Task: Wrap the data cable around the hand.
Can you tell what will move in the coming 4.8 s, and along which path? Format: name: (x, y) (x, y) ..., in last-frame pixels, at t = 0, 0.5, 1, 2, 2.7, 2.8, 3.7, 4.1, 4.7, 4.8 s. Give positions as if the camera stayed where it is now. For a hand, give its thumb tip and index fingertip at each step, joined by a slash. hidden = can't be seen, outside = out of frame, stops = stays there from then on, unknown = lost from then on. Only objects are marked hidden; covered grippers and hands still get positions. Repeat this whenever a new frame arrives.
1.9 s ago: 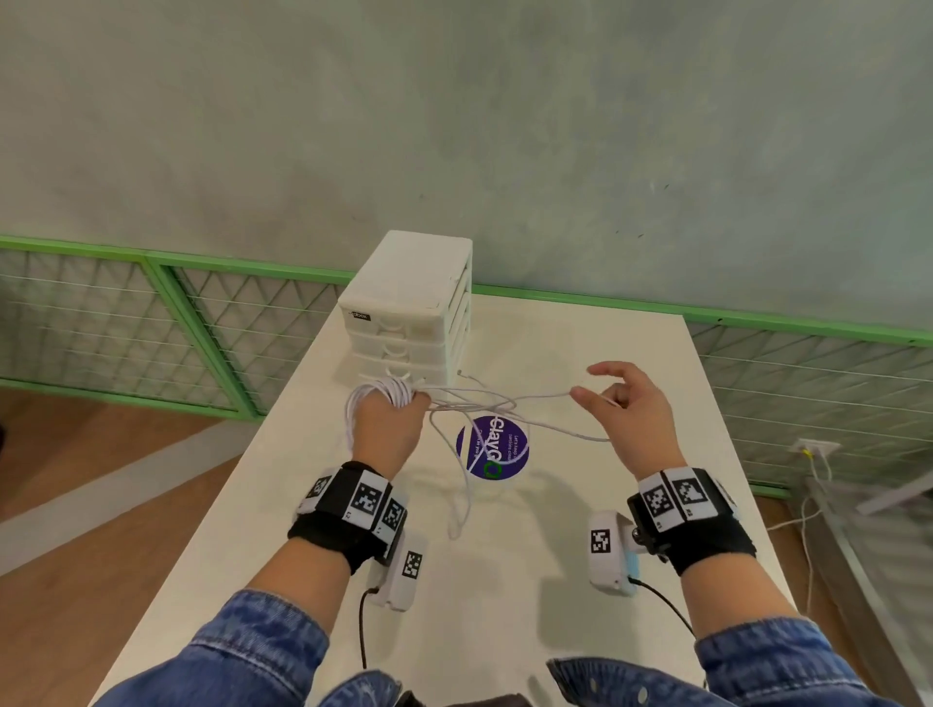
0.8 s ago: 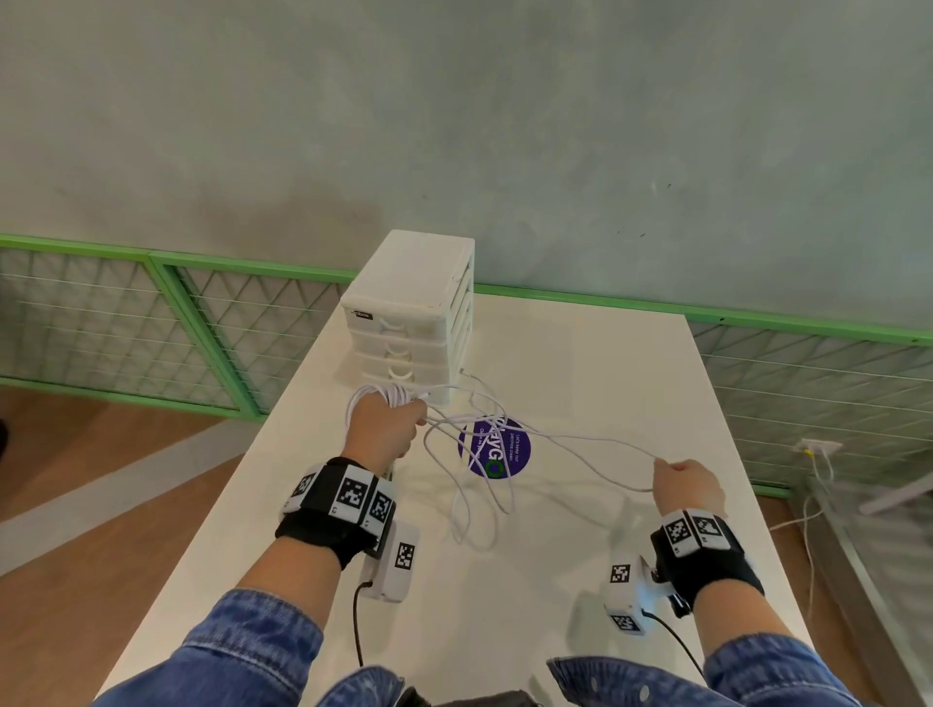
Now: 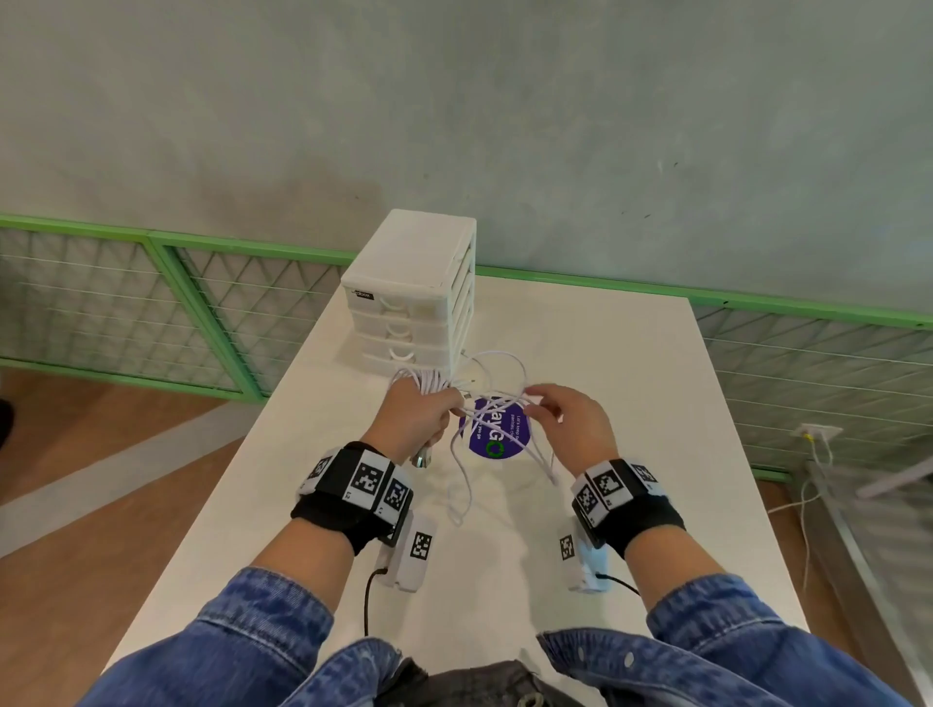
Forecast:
white data cable: (449, 391) (445, 387) (453, 386) (438, 361) (421, 371) (422, 371) (413, 371) (422, 374) (419, 379) (414, 380)
left hand: (455, 399)/(457, 410) (456, 380)/(455, 403) (487, 400)/(455, 416) (463, 361)/(444, 378) (434, 363)/(433, 371) (439, 365)/(440, 382) (412, 361)/(416, 377) (431, 362)/(436, 380) (430, 367)/(443, 386) (423, 366)/(436, 383)
right hand: (528, 403)/(525, 391) (542, 405)/(531, 391) (493, 409)/(496, 397) (493, 416)/(499, 401) (573, 384)/(552, 388) (563, 400)/(534, 380) (608, 385)/(595, 388) (551, 391)/(557, 380) (564, 389)/(544, 385) (568, 389)/(547, 394)

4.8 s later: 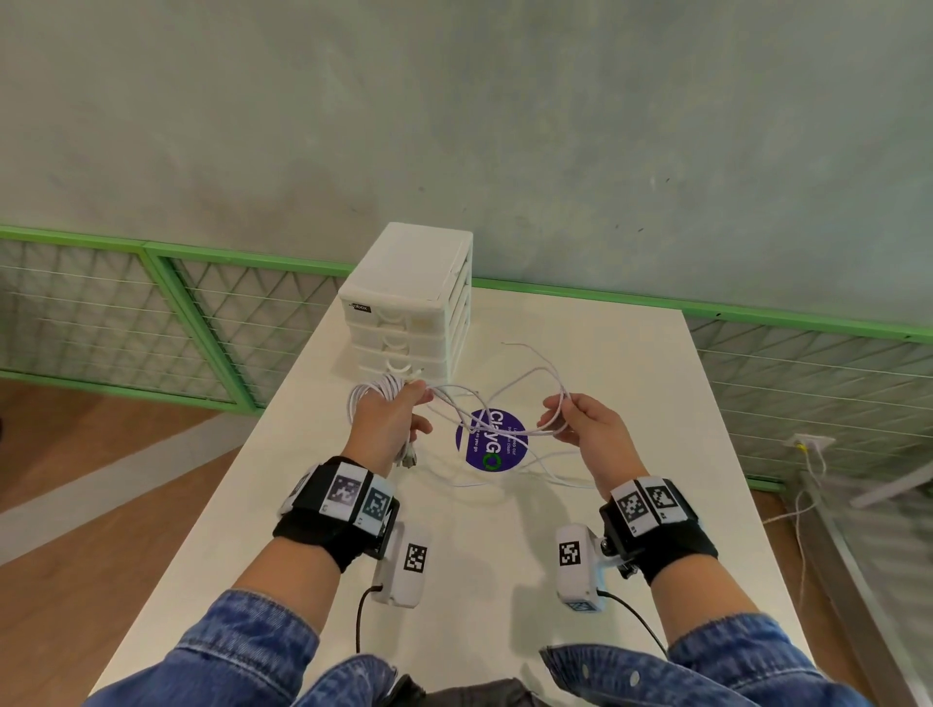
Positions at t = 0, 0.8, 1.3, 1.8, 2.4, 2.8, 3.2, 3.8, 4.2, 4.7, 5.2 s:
white data cable: (411, 394) (421, 388) (422, 390) (436, 391) (429, 389) (428, 389) (438, 395) (444, 387) (446, 389) (362, 371) (425, 368)
left hand: (421, 380)/(433, 396) (429, 357)/(450, 369) (438, 378)/(444, 394) (467, 381)/(475, 393) (445, 380)/(440, 408) (451, 387)/(461, 410) (465, 388)/(474, 407) (471, 376)/(487, 395) (474, 381)/(491, 410) (384, 351)/(386, 369) (460, 364)/(458, 385)
right hand: (565, 402)/(544, 408) (536, 418)/(530, 413) (527, 401)/(522, 394) (509, 415)/(520, 403) (543, 438)/(550, 454) (564, 407)/(551, 393) (493, 438)/(486, 422) (514, 442)/(506, 470) (505, 465)/(504, 473) (629, 506)/(626, 503) (504, 382)/(485, 366)

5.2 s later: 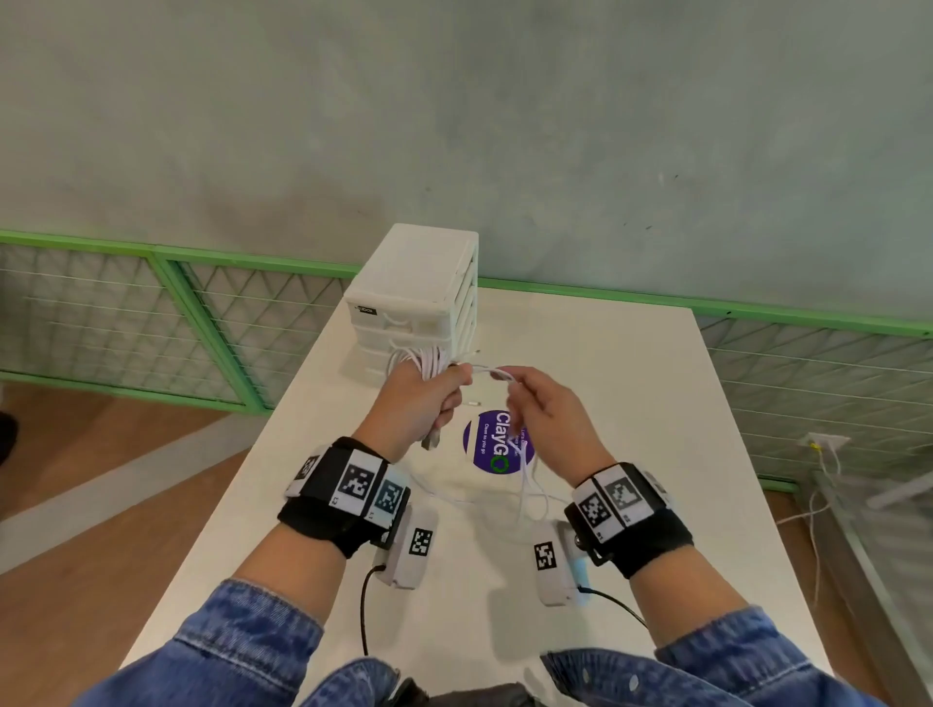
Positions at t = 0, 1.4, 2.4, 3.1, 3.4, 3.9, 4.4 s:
white data cable: (432, 372) (460, 375) (334, 325) (482, 388) (473, 412) (446, 419) (442, 425)
left hand: (467, 367)/(465, 389) (511, 399)/(480, 411) (369, 300)/(343, 342) (535, 393)/(502, 408) (525, 452)/(491, 438) (471, 434)/(452, 448) (466, 439)/(448, 452)
right hand: (512, 386)/(493, 370) (503, 401)/(489, 405) (543, 434)/(570, 415) (528, 399)/(531, 401) (531, 383)/(525, 409) (551, 383)/(568, 418) (567, 389)/(570, 374)

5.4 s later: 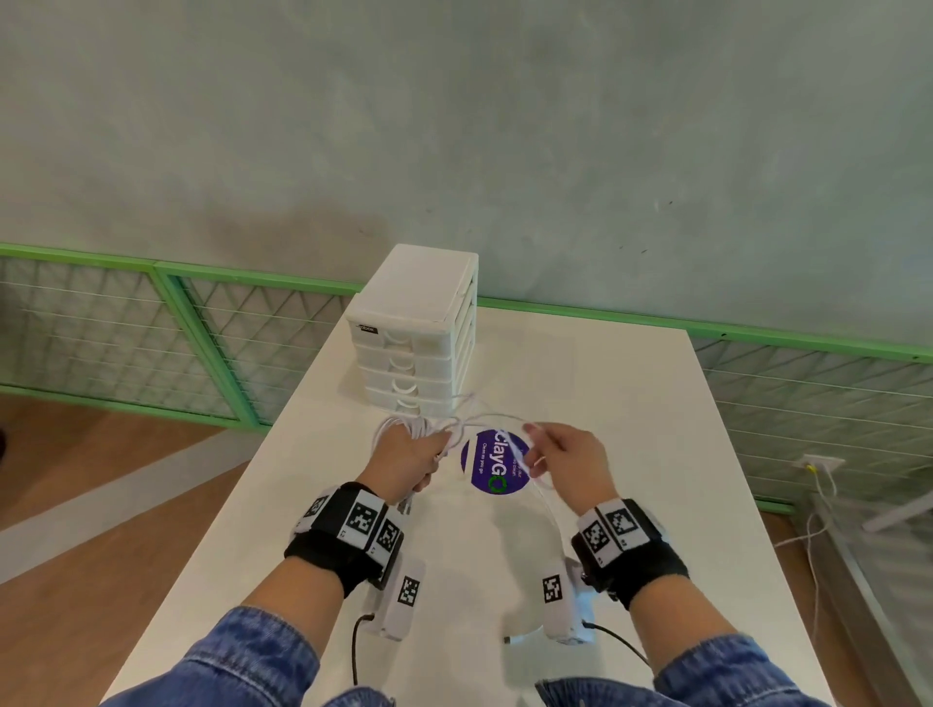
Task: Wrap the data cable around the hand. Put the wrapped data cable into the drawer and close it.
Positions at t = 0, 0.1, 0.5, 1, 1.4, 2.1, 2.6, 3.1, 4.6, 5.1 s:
white data cable: (426, 427) (413, 426) (412, 434) (441, 413) (446, 425) (488, 345) (463, 364) (505, 422) (396, 342) (476, 434)
left hand: (450, 435)/(438, 452) (429, 431)/(421, 443) (444, 415)/(433, 455) (470, 404)/(451, 436) (487, 392)/(470, 435) (419, 276)/(515, 314) (512, 370)/(481, 408) (541, 411)/(515, 440) (450, 338)/(438, 354) (534, 399)/(513, 438)
right hand: (533, 431)/(521, 440) (584, 429)/(568, 428) (569, 445)/(597, 424) (547, 434)/(529, 403) (501, 409)/(505, 358) (470, 434)/(465, 439) (497, 417)/(486, 411) (546, 403)/(532, 384) (488, 440)/(468, 433) (498, 393)/(484, 369)

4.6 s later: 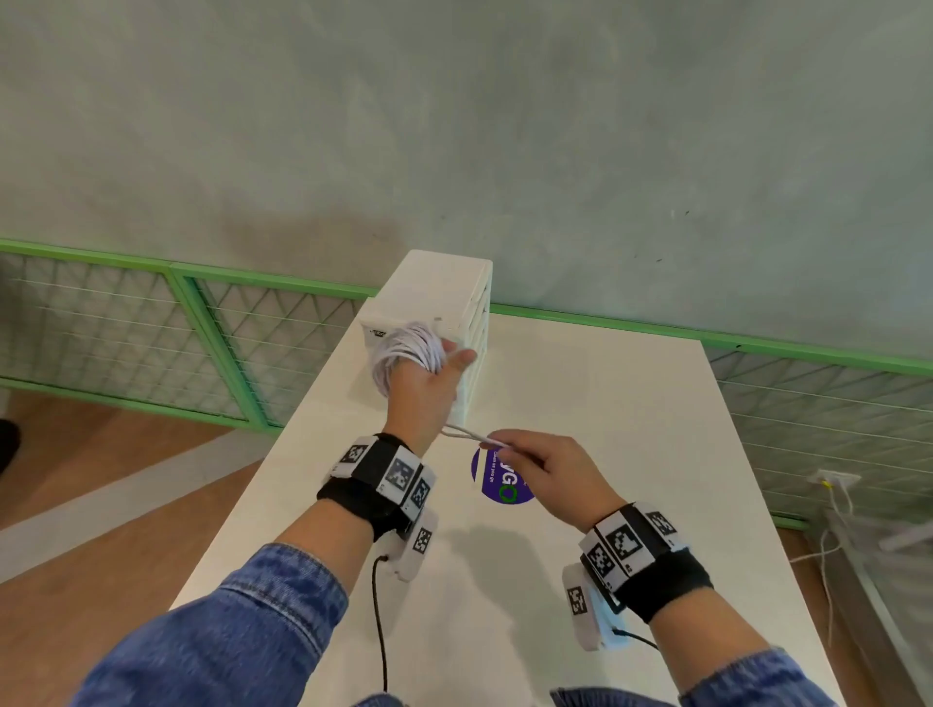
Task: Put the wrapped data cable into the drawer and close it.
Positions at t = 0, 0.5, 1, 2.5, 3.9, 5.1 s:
white data cable: (413, 350) (493, 444) (516, 476) (455, 398) (471, 369) (397, 386)
translucent plastic drawer: (412, 389) (412, 389) (412, 389) (412, 389) (397, 413) (391, 421)
left hand: (467, 346)/(454, 362) (554, 411)/(530, 450) (575, 455)/(540, 489) (402, 375)/(404, 399) (401, 448)/(395, 446) (352, 385)/(344, 394)
right hand: (503, 451)/(482, 442) (516, 404)/(501, 379) (523, 419)/(514, 420) (439, 343)/(453, 351) (445, 332)/(467, 317) (404, 331)/(409, 351)

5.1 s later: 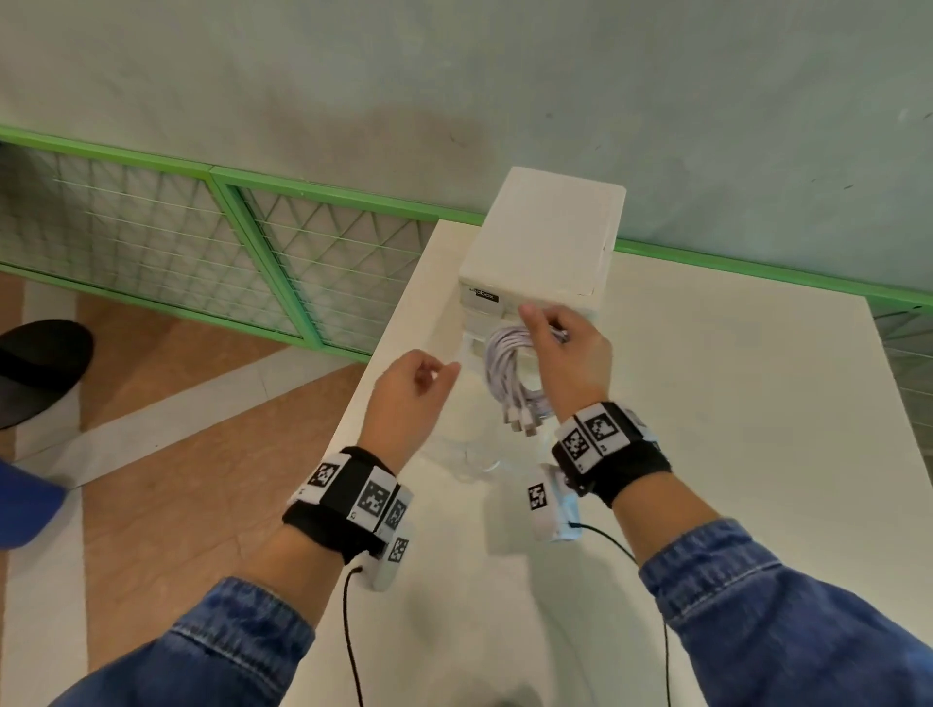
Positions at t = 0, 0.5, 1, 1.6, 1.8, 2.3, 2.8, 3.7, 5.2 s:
white data cable: (515, 375) (504, 384) (501, 386) (515, 392) (517, 393) (505, 395) (509, 389) (514, 364) (517, 363)
translucent plastic drawer: (488, 420) (488, 420) (488, 420) (488, 420) (488, 420) (488, 420) (507, 411) (506, 378) (523, 363)
left hand: (454, 368)/(442, 375) (515, 424)/(490, 364) (519, 420)/(501, 367) (532, 428)/(505, 362) (531, 426)/(517, 374) (470, 301)/(478, 310) (505, 267)/(466, 252) (511, 266)/(476, 261) (509, 268)/(470, 259)
right hand: (528, 303)/(528, 327) (521, 340)/(512, 376) (538, 396)/(522, 360) (550, 404)/(548, 397) (551, 408)/(528, 376) (519, 469)/(526, 375) (517, 457)/(523, 383) (547, 422)/(541, 395) (528, 373)/(579, 351)

